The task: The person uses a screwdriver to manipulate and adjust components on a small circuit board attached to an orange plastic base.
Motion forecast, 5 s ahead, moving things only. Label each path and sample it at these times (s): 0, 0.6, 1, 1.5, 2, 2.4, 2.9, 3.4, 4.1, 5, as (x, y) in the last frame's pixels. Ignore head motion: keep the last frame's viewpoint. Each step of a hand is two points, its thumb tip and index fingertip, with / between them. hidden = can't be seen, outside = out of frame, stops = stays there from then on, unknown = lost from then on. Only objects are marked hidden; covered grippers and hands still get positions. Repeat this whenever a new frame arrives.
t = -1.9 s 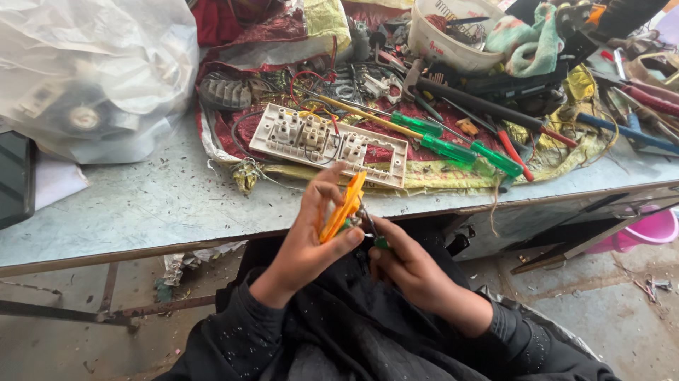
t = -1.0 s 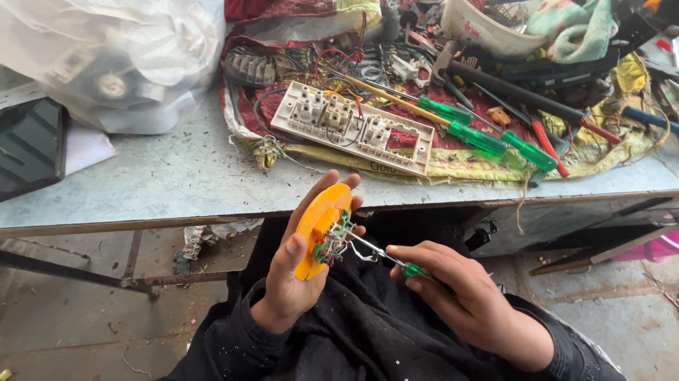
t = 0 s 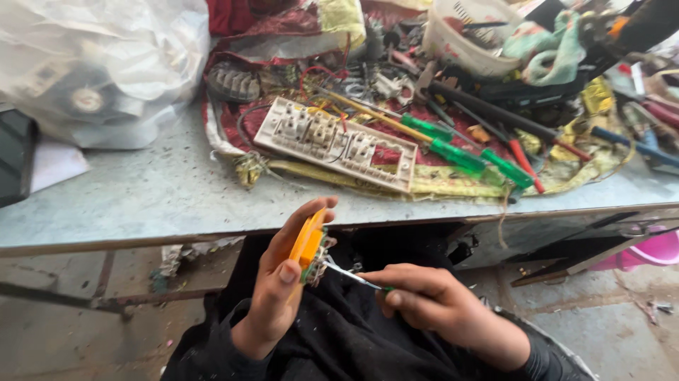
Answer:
orange plastic disc with green circuit board: (310, 248) (313, 246) (310, 250) (275, 265) (232, 289) (224, 288) (224, 291) (234, 288) (319, 271) (338, 267)
small green-handled screwdriver: (384, 290) (395, 281) (387, 276) (366, 279) (323, 276) (309, 285) (328, 279) (335, 288) (407, 291) (474, 210)
left hand: (292, 263)/(319, 204) (297, 254)/(318, 202) (291, 252)/(313, 204) (249, 268)/(277, 212) (208, 295)/(232, 235) (202, 294)/(220, 238) (202, 301)/(222, 239) (211, 298)/(232, 236) (300, 263)/(328, 221) (310, 236)/(353, 222)
right hand: (386, 297)/(358, 277) (397, 297)/(380, 259) (386, 292)/(371, 258) (367, 284)/(355, 254) (342, 289)/(306, 273) (333, 302)/(289, 280) (324, 296)/(323, 267) (335, 305)/(323, 265) (414, 315)/(393, 284) (468, 210)/(460, 175)

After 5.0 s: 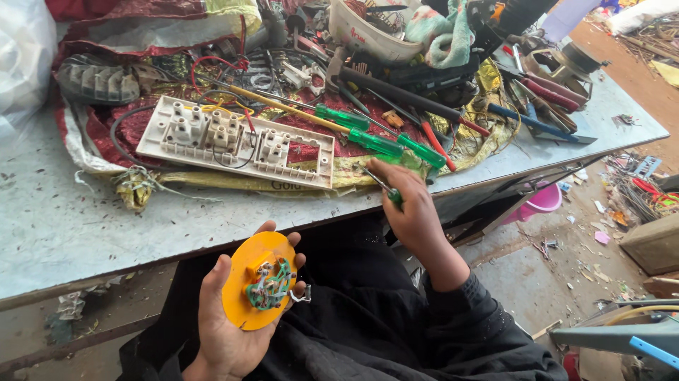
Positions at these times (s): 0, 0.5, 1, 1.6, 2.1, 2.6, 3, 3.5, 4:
orange plastic disc with green circuit board: (260, 282) (257, 281) (263, 291) (261, 304) (263, 304) (265, 304) (267, 305) stops
small green-handled screwdriver: (393, 193) (387, 189) (333, 301) (307, 328) (308, 332) (310, 329) (323, 308) (323, 275) (311, 319)
left hand: (219, 255)/(271, 226) (217, 255)/(270, 229) (225, 270)/(278, 235) (229, 291)/(277, 247) (233, 285)/(280, 247) (230, 285)/(281, 246) (236, 291)/(286, 250) (247, 284)/(299, 252) (248, 282)/(293, 251)
right hand: (387, 193)/(375, 159) (380, 191)/(368, 146) (294, 298)/(295, 279) (281, 308)/(280, 296) (290, 309)/(276, 294) (286, 310)/(283, 295) (294, 303)/(287, 284) (304, 283)/(301, 272) (291, 310)/(284, 291)

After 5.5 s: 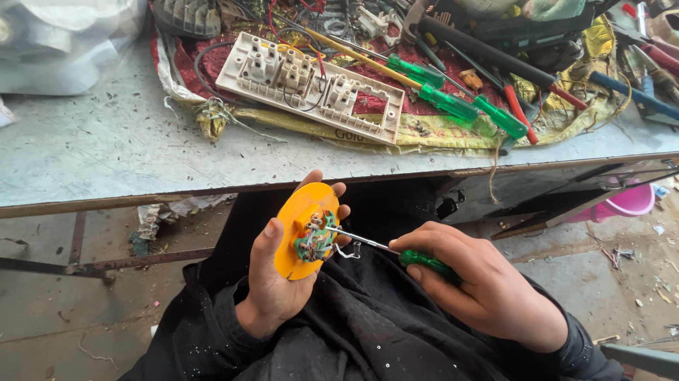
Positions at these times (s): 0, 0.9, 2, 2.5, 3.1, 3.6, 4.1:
orange plastic disc with green circuit board: (308, 232) (310, 231) (314, 228) (324, 230) (345, 250) stops
small green-handled screwdriver: (403, 255) (397, 254) (406, 252) (422, 235) (387, 267) (377, 277) (377, 268)
left hand: (269, 220)/(317, 175) (274, 222)/(318, 174) (299, 224)/(319, 174) (307, 215)/(328, 178) (328, 221)/(365, 208) (332, 222)/(371, 208) (326, 216)/(367, 206)
right hand: (414, 273)/(397, 243) (411, 272)/(390, 244) (404, 267)/(397, 227) (423, 252)/(411, 225) (370, 264)/(375, 245) (375, 265)/(364, 238) (366, 257)/(361, 239)

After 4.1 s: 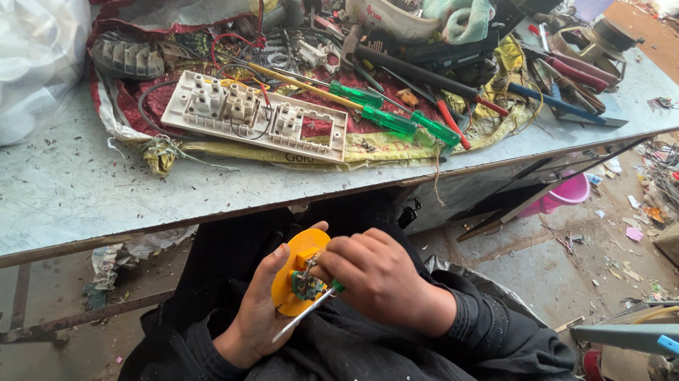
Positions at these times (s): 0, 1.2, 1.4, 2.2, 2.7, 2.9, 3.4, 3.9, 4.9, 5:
orange plastic disc with green circuit board: (301, 273) (303, 283) (302, 283) (281, 272) (247, 272) (243, 274) (243, 273) (249, 270) (273, 288) (275, 292)
small green-handled screwdriver: (334, 288) (332, 292) (330, 298) (398, 194) (340, 277) (338, 281) (336, 280) (338, 270) (343, 298) (340, 298)
left hand: (280, 243)/(323, 228) (281, 247)/(327, 252) (275, 255)/(323, 245) (243, 245)/(302, 226) (197, 264)/(262, 217) (195, 268)/(260, 217) (215, 283)/(252, 220) (240, 280)/(256, 224) (237, 271)/(292, 235) (240, 270)/(296, 238)
right hand: (324, 279)/(315, 261) (328, 291)/(319, 270) (334, 286)/(314, 270) (383, 204)/(375, 190) (347, 286)/(322, 265) (345, 284)/(321, 271) (342, 280)/(318, 276) (349, 291)/(316, 265) (312, 289)/(313, 270) (303, 297)/(307, 276)

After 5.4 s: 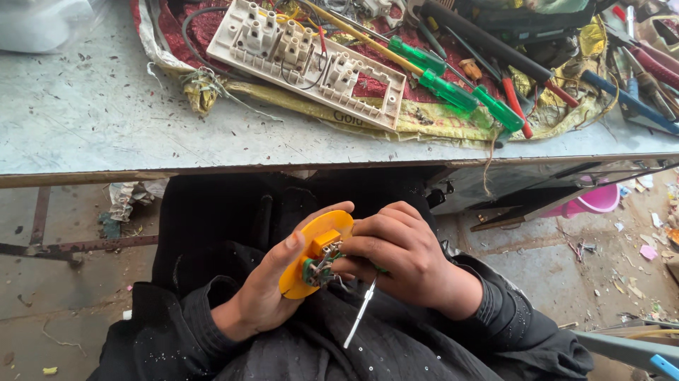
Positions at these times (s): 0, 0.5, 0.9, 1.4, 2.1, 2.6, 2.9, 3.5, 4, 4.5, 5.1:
small green-handled screwdriver: (379, 273) (372, 276) (374, 268) (375, 267) (368, 261) (365, 260) (362, 260) (363, 263) stops
left hand: (294, 229)/(346, 207) (294, 220)/(350, 214) (296, 215)/(352, 213) (298, 211)/(353, 215) (299, 206)/(353, 213) (300, 207)/(350, 217) (299, 208)/(346, 225) (301, 209)/(348, 231) (305, 210)/(352, 234) (303, 209)/(352, 232) (299, 207)/(347, 226)
right hand: (336, 272)/(346, 245) (339, 263)/(337, 241) (339, 259)/(341, 238) (343, 256)/(343, 238) (342, 247)/(334, 227) (337, 248)/(337, 230) (334, 249)/(333, 231) (338, 252)/(334, 236) (336, 257)/(339, 238) (349, 259)/(332, 241) (344, 256)/(336, 237)

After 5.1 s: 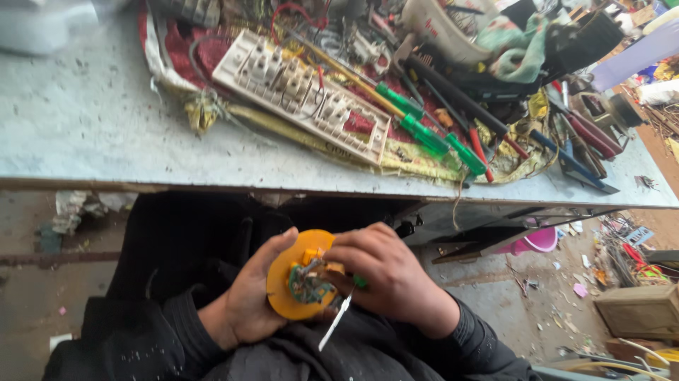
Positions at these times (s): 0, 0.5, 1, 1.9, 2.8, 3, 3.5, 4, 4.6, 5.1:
orange plastic disc with green circuit board: (303, 275) (302, 274) (295, 264) (259, 240) (269, 233) (274, 249) (296, 263) (299, 266) (300, 273) (304, 278)
small green-handled screwdriver: (354, 287) (379, 275) (438, 182) (339, 285) (348, 272) (360, 260) (340, 300) (341, 303) (338, 300) (330, 304)
left hand: (289, 228)/(334, 250) (287, 229)/(339, 241) (274, 222)/(329, 224) (234, 235)/(271, 181) (270, 243)/(277, 190) (269, 247)/(284, 197) (289, 252)/(312, 215) (292, 253)/(317, 219) (280, 239)/(328, 230) (274, 231)/(336, 241)
right hand: (330, 279)/(327, 260) (350, 263)/(348, 251) (418, 181)/(423, 156) (342, 300)/(317, 270) (343, 289)/(327, 254) (362, 270)/(342, 249) (305, 290)/(314, 271) (306, 298)/(313, 278) stops

